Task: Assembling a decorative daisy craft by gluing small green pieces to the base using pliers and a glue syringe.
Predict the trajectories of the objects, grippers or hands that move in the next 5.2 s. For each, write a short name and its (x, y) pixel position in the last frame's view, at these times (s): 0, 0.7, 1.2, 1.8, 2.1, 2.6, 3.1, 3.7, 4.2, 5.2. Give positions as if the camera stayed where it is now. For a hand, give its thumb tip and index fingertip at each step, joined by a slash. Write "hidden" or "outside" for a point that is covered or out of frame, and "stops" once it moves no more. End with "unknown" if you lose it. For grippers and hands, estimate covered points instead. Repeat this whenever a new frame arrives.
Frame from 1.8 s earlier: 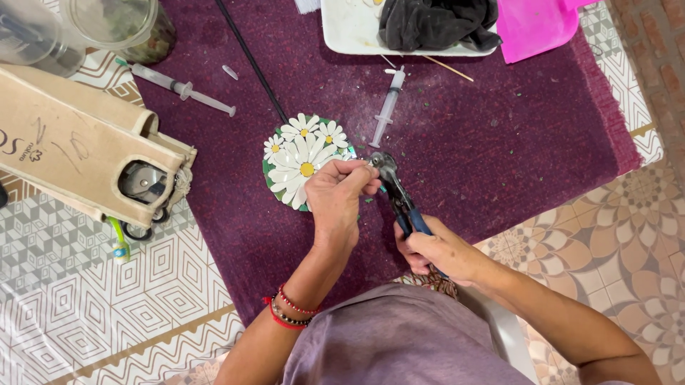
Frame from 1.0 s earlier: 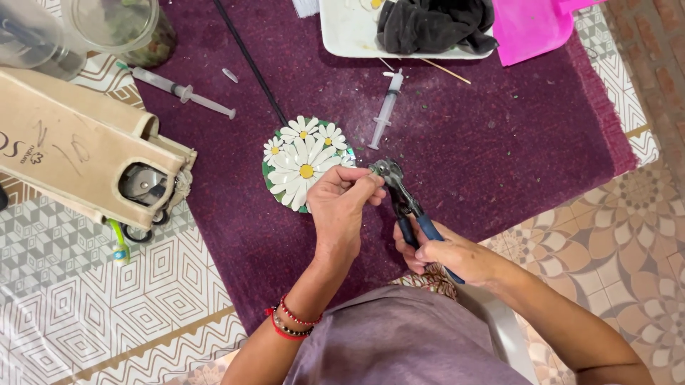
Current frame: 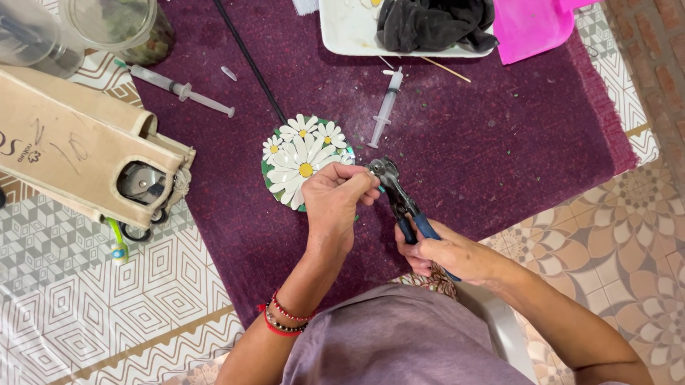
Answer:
blue-handled tile nippers: (405, 205) (405, 206) (404, 204) (403, 206) (402, 204) (407, 204) (407, 205) (410, 201) (463, 164) (469, 150)
small green mosaic piece: (372, 172) (374, 173) (372, 171) (371, 174) (369, 172) (370, 175) (370, 176) (372, 176) (365, 173) (359, 189)
left hand: (373, 179)/(369, 174) (376, 180)/(370, 174) (373, 179)/(368, 173) (370, 180)/(367, 175) (370, 180)/(367, 173) (372, 182)/(369, 175) (369, 182)/(368, 174) (371, 184)/(370, 175) (363, 180)/(367, 163) (357, 221)/(350, 187)
right hand: (412, 253)/(402, 243) (412, 260)/(404, 250) (410, 257)/(415, 249) (414, 262)/(409, 248) (412, 256)/(408, 249) (413, 253)/(411, 251) (418, 258)/(426, 245) (417, 246)/(409, 243) (449, 199)/(483, 160) (365, 210)/(363, 205)

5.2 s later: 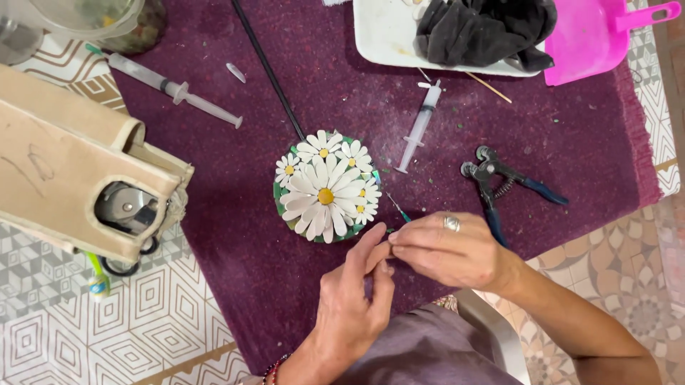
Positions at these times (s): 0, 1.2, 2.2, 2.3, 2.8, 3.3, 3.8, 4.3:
small green mosaic piece: (391, 232) (371, 163) (374, 165) (374, 166) (373, 164) (373, 164) (373, 165) hidden
left hand: (384, 266)/(379, 227) (398, 297)/(416, 276) (406, 289)/(415, 270) (407, 289)/(415, 270) (406, 288)/(414, 269) (406, 286)/(415, 270) (403, 288)/(415, 270) (405, 293)/(415, 271)
right hand: (399, 262)/(396, 252) (375, 167)/(369, 155) (377, 162)/(383, 134) (377, 163)/(382, 133) (390, 161)/(386, 127) (390, 157)/(386, 125) (384, 161)/(383, 136) (372, 175)/(366, 173)

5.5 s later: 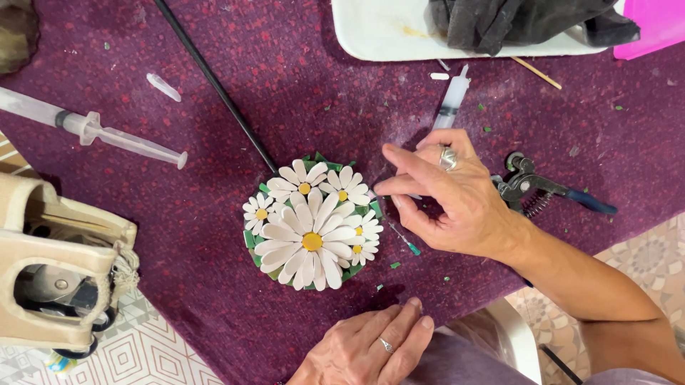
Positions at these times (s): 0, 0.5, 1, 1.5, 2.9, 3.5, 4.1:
left hand: (413, 345)/(427, 320) (413, 352)/(428, 326) (421, 355)/(423, 339) (410, 356)/(424, 332) (410, 356)/(425, 331) (414, 336)/(424, 326) (412, 342)/(424, 325)
right hand: (391, 185)/(390, 147) (394, 175)/(391, 143) (379, 186)/(384, 146) (380, 186)/(382, 149) (387, 177)/(392, 136) (375, 186)/(380, 155) (372, 196)/(382, 148)

